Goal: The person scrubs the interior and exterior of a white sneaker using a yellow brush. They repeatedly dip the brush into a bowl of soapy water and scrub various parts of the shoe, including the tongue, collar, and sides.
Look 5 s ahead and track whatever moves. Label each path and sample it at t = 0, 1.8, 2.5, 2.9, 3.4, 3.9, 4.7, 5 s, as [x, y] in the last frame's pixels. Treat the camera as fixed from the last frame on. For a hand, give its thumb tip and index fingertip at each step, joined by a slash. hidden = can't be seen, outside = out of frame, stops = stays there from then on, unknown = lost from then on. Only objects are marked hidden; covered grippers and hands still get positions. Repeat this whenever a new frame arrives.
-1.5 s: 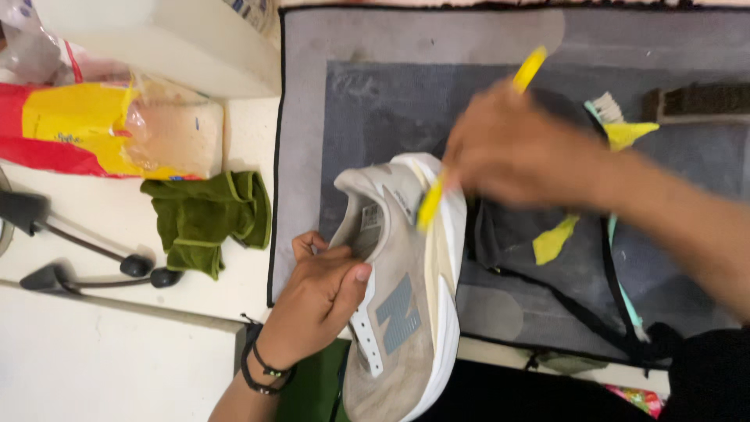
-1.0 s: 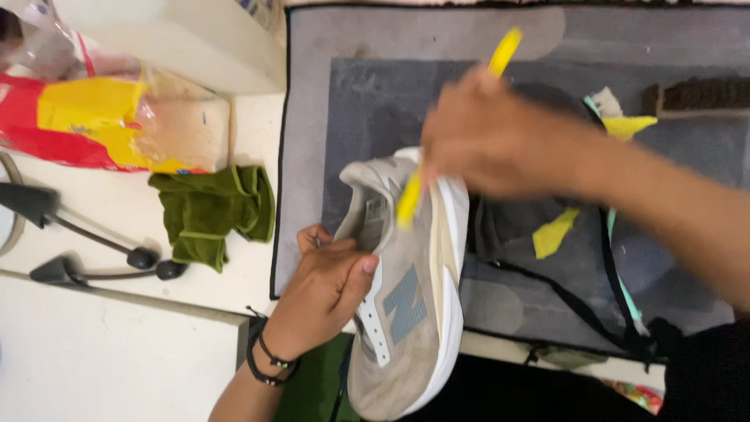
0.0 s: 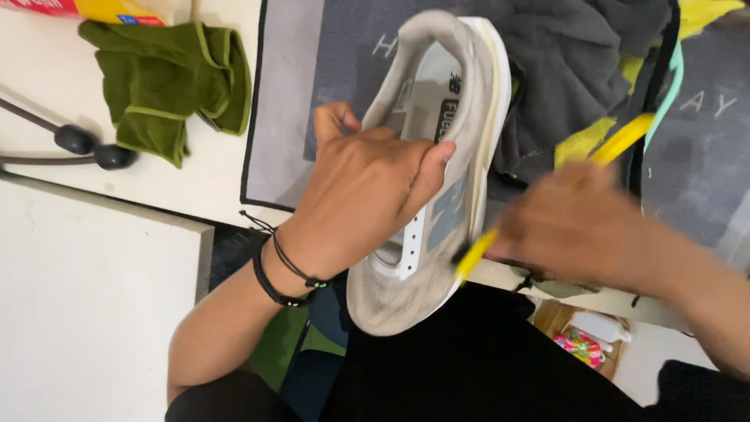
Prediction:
white and grey sneaker: [428, 176] hidden [383, 114] [405, 116] [402, 112] [417, 169] [390, 171] [386, 164]
yellow angled brush: [551, 197] [543, 265] [586, 115] [552, 115] [485, 82] outside outside outside
right hand: [490, 255]/[546, 247] [511, 250]/[531, 259] [476, 164]/[509, 167] [445, 149]/[496, 159] [420, 95]/[426, 105] outside outside outside

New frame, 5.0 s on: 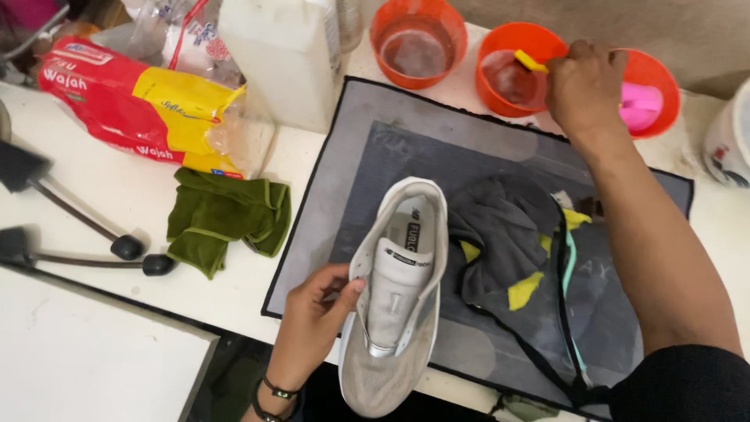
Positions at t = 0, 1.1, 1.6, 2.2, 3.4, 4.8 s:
white and grey sneaker: [395, 295] [410, 289] stops
yellow angled brush: [568, 73] [429, 229] [435, 206] [427, 241] [429, 235] [436, 229]
left hand: [361, 282]/[364, 278] [380, 304]/[380, 291] [377, 301]/[376, 297] [374, 304]/[375, 299] [371, 307]/[371, 297] [368, 299]/[372, 299]
right hand: [558, 77]/[556, 75] [406, 264]/[407, 259] [402, 244]/[403, 241] [411, 265]/[413, 272] [390, 261]/[406, 259] [415, 253]/[412, 253]

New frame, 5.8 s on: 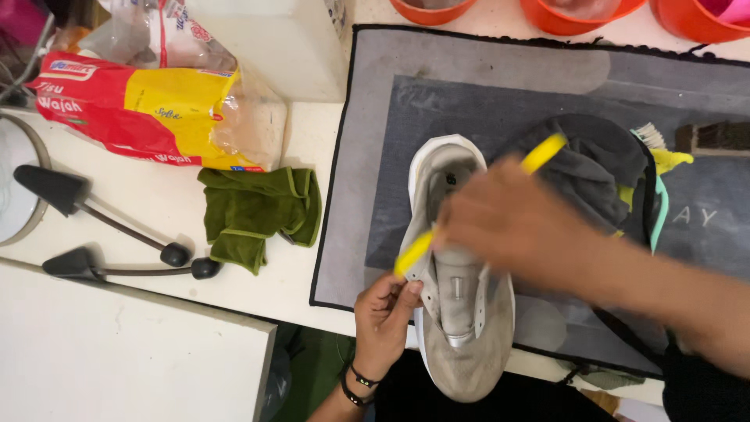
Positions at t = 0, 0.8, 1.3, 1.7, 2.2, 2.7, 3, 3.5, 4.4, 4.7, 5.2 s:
white and grey sneaker: [459, 267] [457, 276] [455, 276] [453, 271] [469, 280] [466, 272] [469, 271] [466, 273] [464, 275] stops
yellow angled brush: [478, 204] [524, 151] [477, 136] [484, 128] outside outside outside [475, 215] [501, 193] [473, 227] [466, 180]
left hand: [419, 286]/[419, 287] [434, 279]/[399, 213] [427, 259]/[409, 188] [433, 256]/[407, 187] [437, 272]/[401, 204] [412, 265]/[406, 226] [414, 264]/[413, 224] [427, 276]/[433, 252] [431, 287]/[433, 265] [428, 289]/[431, 265] [446, 272]/[403, 196]
right hand: [434, 239]/[454, 244] [471, 206]/[475, 196] [469, 194]/[460, 207] [495, 190]/[468, 197] outside outside outside [461, 218]/[458, 225] [475, 207]/[479, 216] [469, 233]/[467, 245] [485, 208]/[476, 212]

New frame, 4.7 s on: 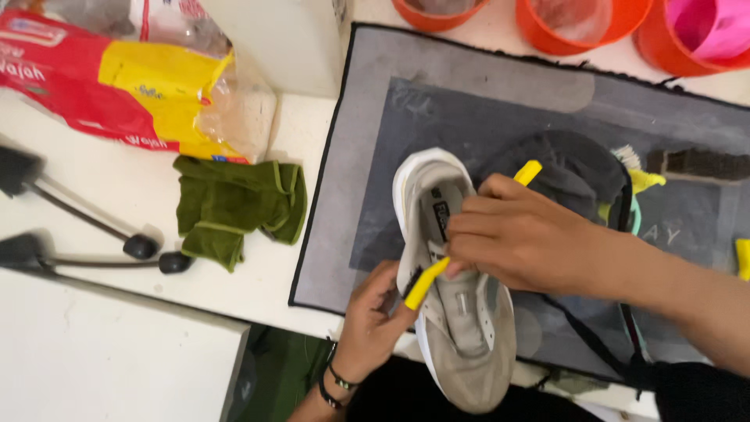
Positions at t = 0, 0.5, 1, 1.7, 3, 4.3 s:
white and grey sneaker: [455, 281] [458, 286] [455, 286] [452, 286] [460, 287] [485, 299]
yellow angled brush: [471, 232] [463, 185] [468, 196] [506, 160] [504, 168] outside
left hand: [419, 293]/[422, 268] [445, 276]/[403, 196] [454, 275]/[406, 196] [448, 277]/[403, 205] [451, 279]/[408, 207] [327, 208]/[366, 185]
right hand: [466, 238]/[464, 250] [480, 213]/[471, 217] [490, 208]/[480, 206] [482, 179]/[475, 188] [483, 187]/[481, 196] outside

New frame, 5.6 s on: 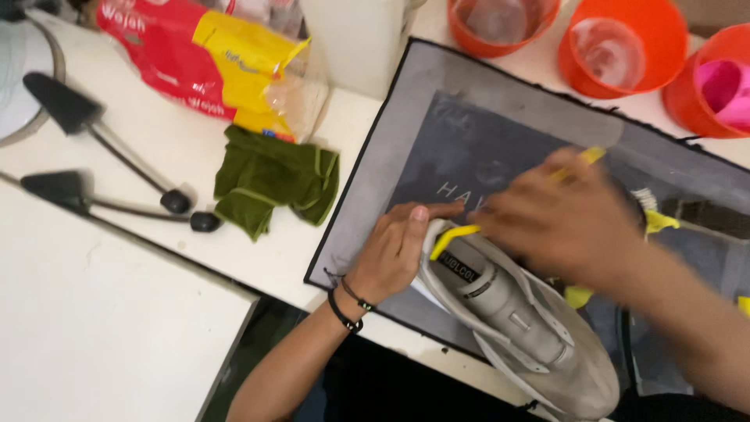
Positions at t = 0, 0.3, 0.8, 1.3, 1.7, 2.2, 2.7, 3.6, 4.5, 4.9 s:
white and grey sneaker: [513, 319] [511, 317] [515, 316] [518, 313] [519, 314] [517, 313] [517, 319] [522, 325] stops
yellow angled brush: [516, 202] [522, 200] [525, 195] [520, 195] [497, 226] [499, 227] [496, 243] [481, 250] [502, 219] [687, 137]
left hand: [421, 211]/[460, 212] [419, 215]/[460, 214] [417, 215]/[459, 212] [420, 214]/[459, 211] [419, 214]/[460, 213] [419, 213]/[459, 213] [420, 212]/[460, 214] [422, 212]/[459, 214] [420, 211]/[454, 213] [457, 276]/[462, 238]
right hand: [496, 220]/[475, 221] [517, 205]/[483, 225] [506, 211]/[489, 218] [498, 210]/[486, 207] [496, 223]/[481, 228] [491, 232]/[473, 243] [479, 242]/[469, 258] [491, 265]/[462, 267] [509, 225]/[487, 233] [689, 140]/[685, 124]

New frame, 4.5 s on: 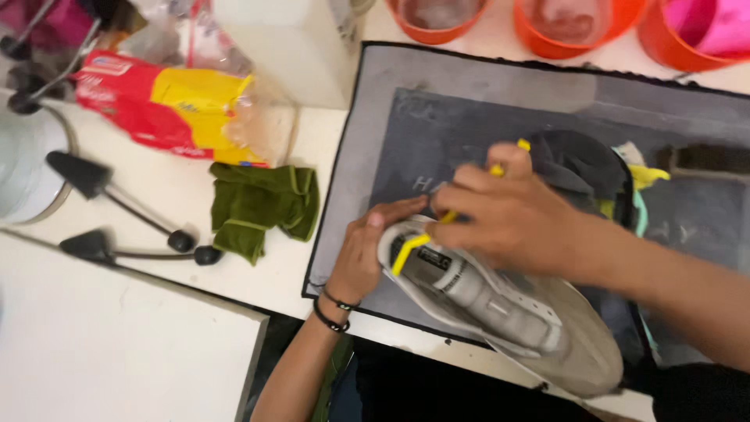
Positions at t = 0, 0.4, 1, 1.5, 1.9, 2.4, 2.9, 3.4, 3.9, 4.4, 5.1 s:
white and grey sneaker: [498, 307] [495, 308] [434, 272] [417, 244] [408, 245] [414, 239] [424, 236] [432, 235] [431, 245] [420, 249] [422, 242]
yellow angled brush: [461, 206] [643, 87] [620, 8] [536, 148] [441, 187] [464, 198] [464, 196] [476, 197] [471, 231] [449, 242] [435, 273]
left hand: [378, 213]/[421, 207] [418, 271]/[427, 231] [384, 265]/[371, 273] [381, 240]/[366, 257] [378, 242]/[375, 263] [377, 240]/[375, 261] [378, 238]/[374, 260] [379, 239]/[379, 261] [374, 248]/[386, 262] [347, 279]/[402, 209] [347, 262]/[402, 204]
right hand: [470, 212]/[447, 223] [646, 89]/[638, 73] [619, 3]/[608, 13] [516, 172]/[521, 163] [428, 238]/[420, 243] [439, 250]/[444, 245] [433, 235]/[436, 246] [431, 224]/[451, 226] [439, 252]/[448, 243] [431, 268]/[441, 262] [420, 302]/[426, 298]

